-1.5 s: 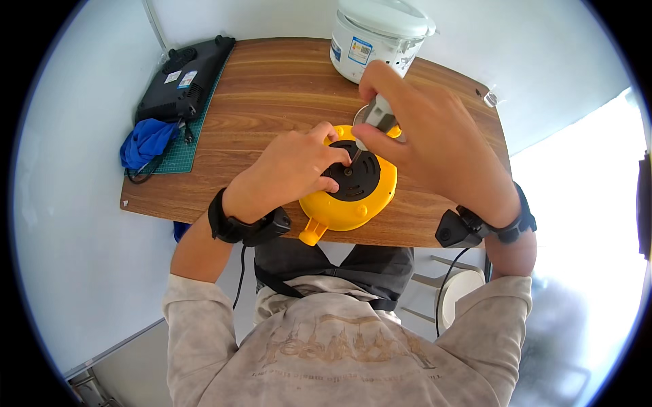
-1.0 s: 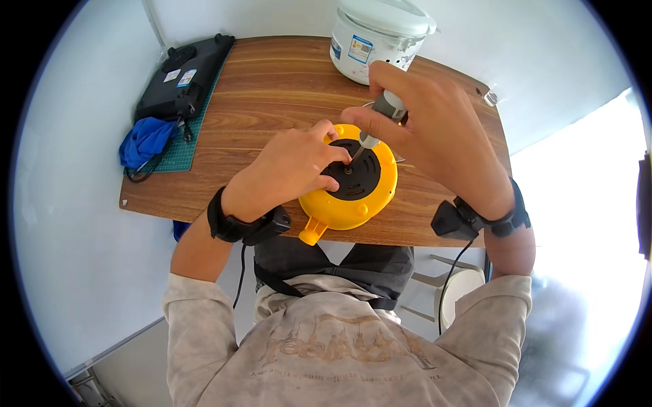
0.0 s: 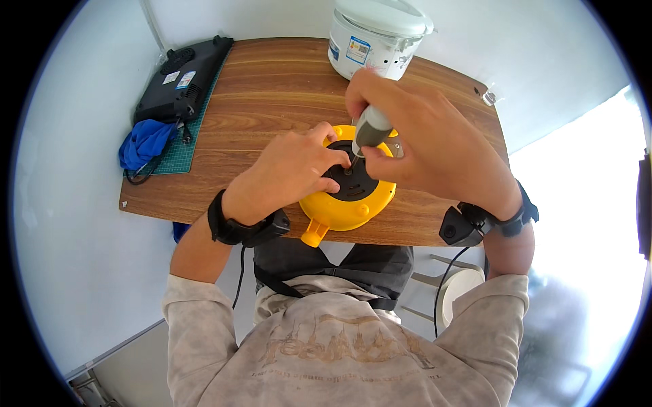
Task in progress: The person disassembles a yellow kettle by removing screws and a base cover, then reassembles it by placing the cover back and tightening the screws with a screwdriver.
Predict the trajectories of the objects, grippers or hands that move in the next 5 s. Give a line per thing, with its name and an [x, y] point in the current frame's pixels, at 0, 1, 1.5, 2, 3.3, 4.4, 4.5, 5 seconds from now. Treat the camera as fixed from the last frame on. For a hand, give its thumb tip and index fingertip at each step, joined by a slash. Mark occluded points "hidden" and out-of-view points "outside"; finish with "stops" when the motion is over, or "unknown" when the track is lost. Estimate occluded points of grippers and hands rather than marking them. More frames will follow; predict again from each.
gray and white screwdriver: [368, 137] [380, 127] [376, 124] [375, 127] [374, 131] [367, 134] [366, 132] [368, 125]
right hand: [354, 151]/[363, 112] [369, 106]/[392, 89] [361, 134]/[378, 97] [365, 132]/[374, 91] [367, 136]/[370, 102] [370, 137]/[353, 80] [375, 141]/[350, 83] [369, 130]/[352, 85]

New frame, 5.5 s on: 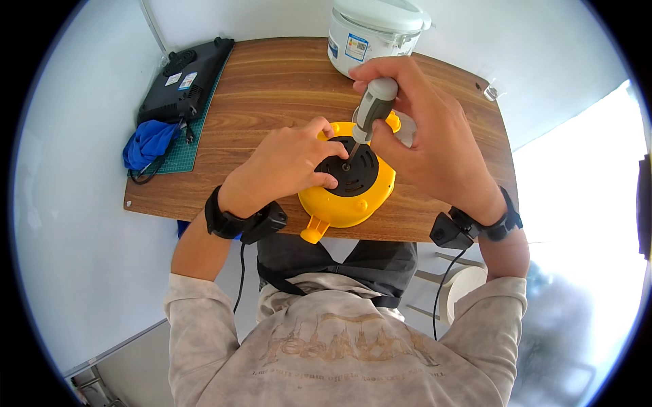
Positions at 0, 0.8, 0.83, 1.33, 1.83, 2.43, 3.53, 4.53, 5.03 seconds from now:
gray and white screwdriver: [367, 121] [366, 119] [366, 119] [366, 120] [365, 118] [367, 118] [367, 120] [365, 121] [381, 124]
right hand: [376, 125]/[352, 77] [375, 119]/[361, 74] [375, 118]/[363, 75] [372, 123]/[371, 79] [365, 133]/[360, 87] [375, 123]/[357, 82] [369, 127]/[362, 83] [375, 123]/[362, 80] [397, 121]/[388, 80]

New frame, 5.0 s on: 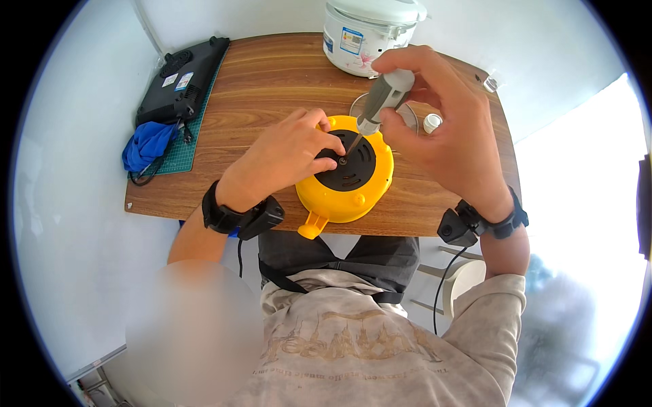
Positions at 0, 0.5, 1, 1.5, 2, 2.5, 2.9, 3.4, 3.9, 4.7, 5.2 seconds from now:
gray and white screwdriver: [373, 115] [396, 116] [404, 122] [398, 119] [377, 116] [376, 116] [377, 116] [374, 116] [368, 119] [359, 114] [365, 110]
left hand: [330, 167]/[333, 153] [337, 163]/[335, 160] [334, 164]/[329, 157] [330, 163]/[333, 156] [328, 160]/[336, 156] [332, 158]/[336, 158] [335, 159]/[338, 158] [336, 158]/[336, 157] [335, 159]/[341, 155] [344, 157]/[340, 152] [352, 163]/[342, 153]
right hand: [390, 111]/[379, 70] [417, 109]/[411, 65] [424, 117]/[417, 73] [419, 115]/[414, 74] [396, 112]/[384, 72] [395, 109]/[385, 71] [396, 109]/[388, 71] [393, 109]/[383, 71] [386, 113]/[373, 70] [362, 110]/[368, 60] [337, 134]/[364, 111]

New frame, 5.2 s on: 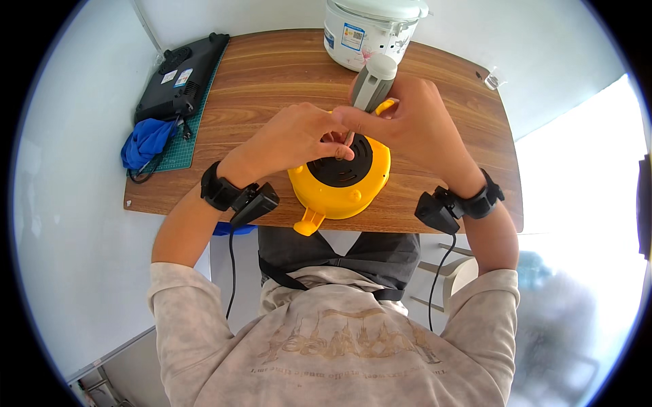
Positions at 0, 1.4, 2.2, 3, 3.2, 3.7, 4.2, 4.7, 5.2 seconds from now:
left hand: [352, 155]/[342, 144] [333, 153]/[336, 145] [329, 155]/[337, 142] [328, 155]/[336, 144] [330, 153]/[337, 144] [332, 148]/[335, 141] [335, 101]/[358, 58] [371, 125]/[378, 69] [340, 121]/[359, 77]
right hand: [335, 124]/[363, 101] [339, 136]/[357, 133] [343, 136]/[360, 136] [345, 141]/[357, 137] [344, 135]/[355, 136] [344, 133]/[356, 134] [340, 137]/[345, 132] [334, 136]/[354, 135] [348, 136]/[355, 134]

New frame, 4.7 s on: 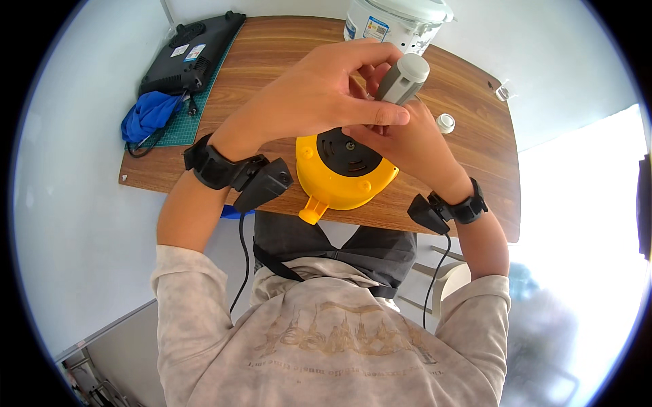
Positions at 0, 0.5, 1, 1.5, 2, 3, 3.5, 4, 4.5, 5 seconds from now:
gray and white screwdriver: [392, 96] [388, 90] [394, 92] [431, 95] [476, 154] [471, 177] [470, 174] [465, 174] stops
left hand: [394, 121]/[405, 66] [361, 113]/[384, 72] [336, 144]/[348, 125] [343, 144]/[353, 137] [334, 136]/[350, 132] [329, 133]/[342, 133] [340, 135]/[343, 128] [330, 132]/[339, 133] [344, 137]/[341, 129] [336, 137]/[338, 131]
right hand: [350, 129]/[370, 130] [364, 130]/[370, 129] [353, 117]/[376, 123] [379, 111]/[393, 115] [423, 126]/[428, 137] [436, 153]/[438, 159] [435, 153]/[438, 161] [429, 154]/[432, 159] stops

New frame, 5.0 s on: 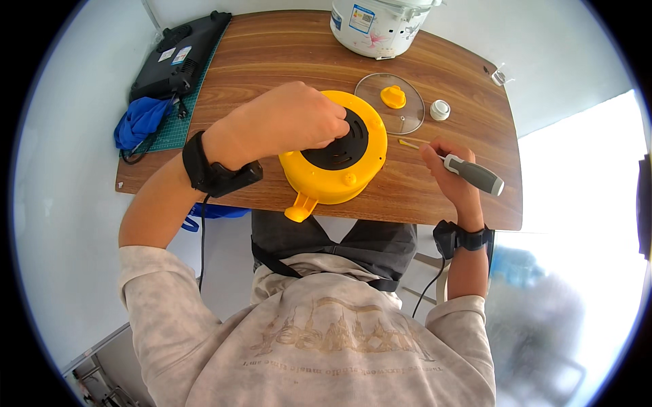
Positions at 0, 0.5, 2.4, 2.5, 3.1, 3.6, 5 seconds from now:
gray and white screwdriver: [461, 167] [462, 169] [429, 136] [427, 138] [407, 161] stops
small metal screw: hidden hidden [263, 105] [265, 103] [277, 99] hidden [276, 99]
left hand: [323, 137]/[325, 131] [332, 137]/[329, 126] [260, 109]/[259, 107] [261, 107]/[260, 105] [271, 102]/[271, 98] [302, 105]/[305, 98] [255, 92]/[251, 93]
right hand: [422, 148]/[424, 152] [423, 150]/[427, 156] [426, 147]/[427, 145] [422, 148]/[424, 145] [402, 166]/[408, 157] [403, 168]/[409, 155] [403, 171]/[408, 152]

